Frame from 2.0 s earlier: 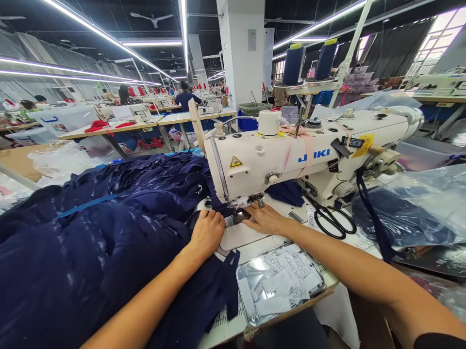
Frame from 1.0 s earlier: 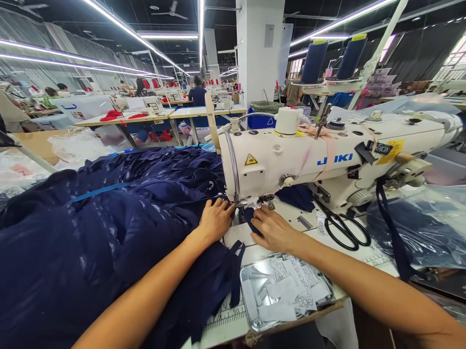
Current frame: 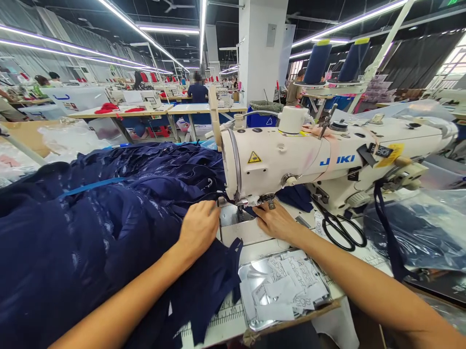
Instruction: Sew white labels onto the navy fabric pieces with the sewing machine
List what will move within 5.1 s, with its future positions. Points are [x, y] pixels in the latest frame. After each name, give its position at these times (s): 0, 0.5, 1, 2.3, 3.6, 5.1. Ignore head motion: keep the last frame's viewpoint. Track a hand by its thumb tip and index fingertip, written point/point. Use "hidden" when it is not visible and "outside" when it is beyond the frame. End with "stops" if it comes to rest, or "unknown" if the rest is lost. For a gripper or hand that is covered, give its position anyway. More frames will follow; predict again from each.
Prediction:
navy fabric piece: [204, 199] [187, 214] hidden hidden hidden hidden
navy fabric piece: [216, 269] [202, 278] [232, 234] [230, 240] [223, 240] [227, 229]
white label: hidden hidden hidden [276, 249] [225, 232] hidden
left hand: [215, 216]/[219, 213] [167, 256]/[185, 256] [238, 222]/[240, 226] [242, 231]/[237, 233] [232, 227]/[231, 228] [240, 233]/[236, 240]
right hand: [258, 216]/[254, 211] [260, 220]/[256, 216] [203, 340]/[209, 304] [271, 236]/[271, 236] [245, 226]/[246, 223] [276, 213]/[272, 206]

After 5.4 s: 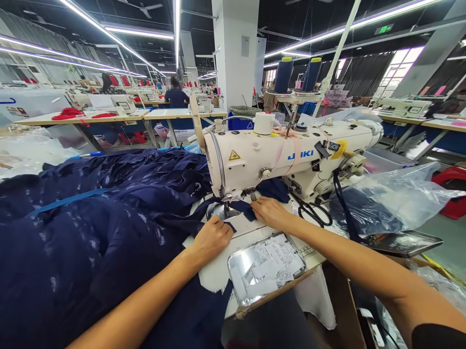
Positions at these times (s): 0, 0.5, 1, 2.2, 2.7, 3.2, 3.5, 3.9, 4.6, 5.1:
navy fabric piece: [215, 226] [214, 226] [215, 226] [216, 224] [217, 223] [216, 224] [217, 225] [217, 230] [222, 218] [222, 217]
small navy fabric tab: [244, 208] [240, 207] [243, 213] [232, 221] [232, 221] [232, 222] [232, 221] [227, 225] [230, 215] [230, 213]
left hand: [228, 229]/[224, 237] [228, 228]/[223, 236] [228, 228]/[224, 236] [225, 228]/[224, 231] [228, 227]/[227, 229] [227, 227]/[225, 233] [229, 227]/[226, 233] [218, 239]/[220, 241] [224, 227]/[231, 228] [225, 225]/[232, 226]
right hand: [254, 209]/[254, 211] [269, 194]/[266, 191] [246, 209]/[245, 206] [233, 218]/[235, 221] [234, 219]/[235, 224] [236, 228]/[228, 227] [239, 230]/[230, 230] [241, 228]/[230, 226] [243, 216]/[230, 214] [243, 214]/[231, 213]

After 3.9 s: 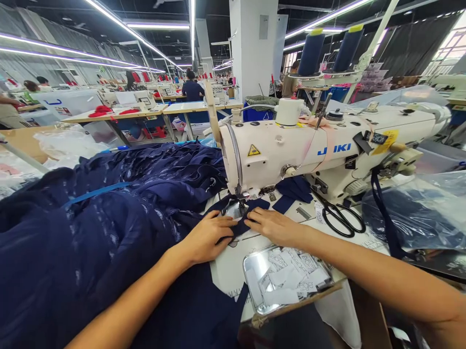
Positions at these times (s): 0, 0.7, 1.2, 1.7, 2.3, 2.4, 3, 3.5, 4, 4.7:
navy fabric piece: [232, 227] [237, 214] [237, 214] [237, 210] [228, 206] stops
small navy fabric tab: [242, 223] [245, 212] [245, 210] stops
left hand: [233, 237]/[235, 239] [238, 225]/[246, 225] [240, 223]/[247, 223] [241, 218]/[247, 219] [217, 208]/[226, 206] [218, 208]/[226, 204] [241, 215]/[240, 218] [244, 220]/[242, 221] [235, 219]/[242, 218] [231, 221]/[242, 220]
right hand: [256, 227]/[245, 224] [258, 213]/[245, 211] [258, 212]/[246, 210] [257, 208]/[244, 206] [249, 225]/[245, 216] [248, 225]/[244, 217] [252, 216]/[244, 218] [253, 217]/[246, 220] [254, 219]/[247, 219] [254, 221]/[246, 218]

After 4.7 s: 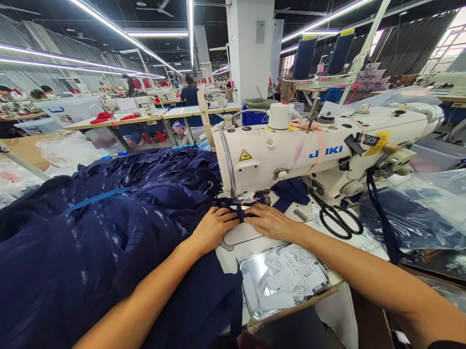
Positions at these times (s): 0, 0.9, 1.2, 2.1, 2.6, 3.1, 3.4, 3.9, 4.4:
navy fabric piece: [224, 207] [224, 205] [223, 205] [215, 200] [215, 199] [216, 198] [216, 195] [215, 197] [194, 212]
navy fabric piece: hidden [218, 284] [218, 284] [218, 284] [218, 284] [218, 284] [218, 284] [218, 284] [204, 277]
left hand: [229, 225]/[240, 223] [225, 224]/[239, 219] [225, 219]/[238, 215] [228, 214]/[232, 207] [228, 214]/[233, 207] [228, 212]/[233, 206] [229, 210]/[232, 206] [228, 208]/[231, 206] [176, 234]/[190, 226]
right hand: [252, 224]/[244, 222] [249, 223]/[242, 219] [246, 227]/[241, 214] [256, 225]/[254, 219] [257, 220]/[254, 222] [256, 222]/[251, 222] [253, 221]/[250, 220] [258, 211]/[254, 211] [255, 216]/[255, 210]

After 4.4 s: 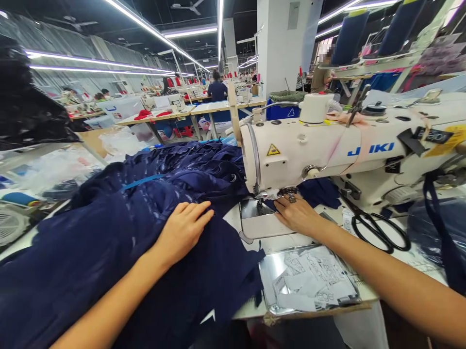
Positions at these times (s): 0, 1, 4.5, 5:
navy fabric piece: [226, 260] [204, 314] [214, 274] [214, 274]
navy fabric bundle with blue tie: [138, 213] [103, 246] [125, 214] [135, 198]
left hand: [200, 219]/[212, 213] [198, 321]/[206, 326] [177, 314]/[194, 293] [198, 222]/[198, 226]
right hand: [275, 212]/[275, 206] [203, 190]/[205, 187] outside [214, 212]/[218, 193]

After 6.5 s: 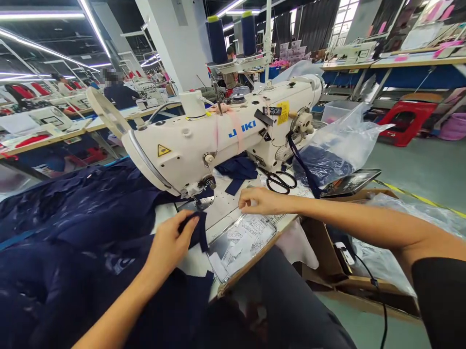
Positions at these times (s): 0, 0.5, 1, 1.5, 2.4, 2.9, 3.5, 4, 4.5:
navy fabric piece: [188, 233] [193, 221] [185, 230] [156, 256] [161, 253] [136, 242] [180, 225] [173, 230] [171, 232]
white label: hidden hidden [243, 214] [193, 236] [176, 226] [160, 216] hidden hidden hidden
small navy fabric tab: [234, 186] [234, 186] [234, 186] [234, 186] [234, 186] [234, 186] [232, 189] [230, 189] [208, 215]
left hand: [199, 217]/[200, 220] [200, 217]/[199, 221] [199, 217]/[197, 222] [195, 224]/[197, 226] [190, 225]/[192, 225] [165, 220]/[167, 222] [201, 219]/[202, 224] [198, 221]/[201, 227] [196, 223]/[200, 220]
right hand: [242, 213]/[241, 212] [245, 226]/[242, 226] [242, 202]/[246, 202] [194, 224]/[203, 223] [194, 214]/[198, 214] [234, 216]/[234, 215] [234, 199]/[235, 196] [226, 191]/[229, 194] [208, 212]/[212, 218]

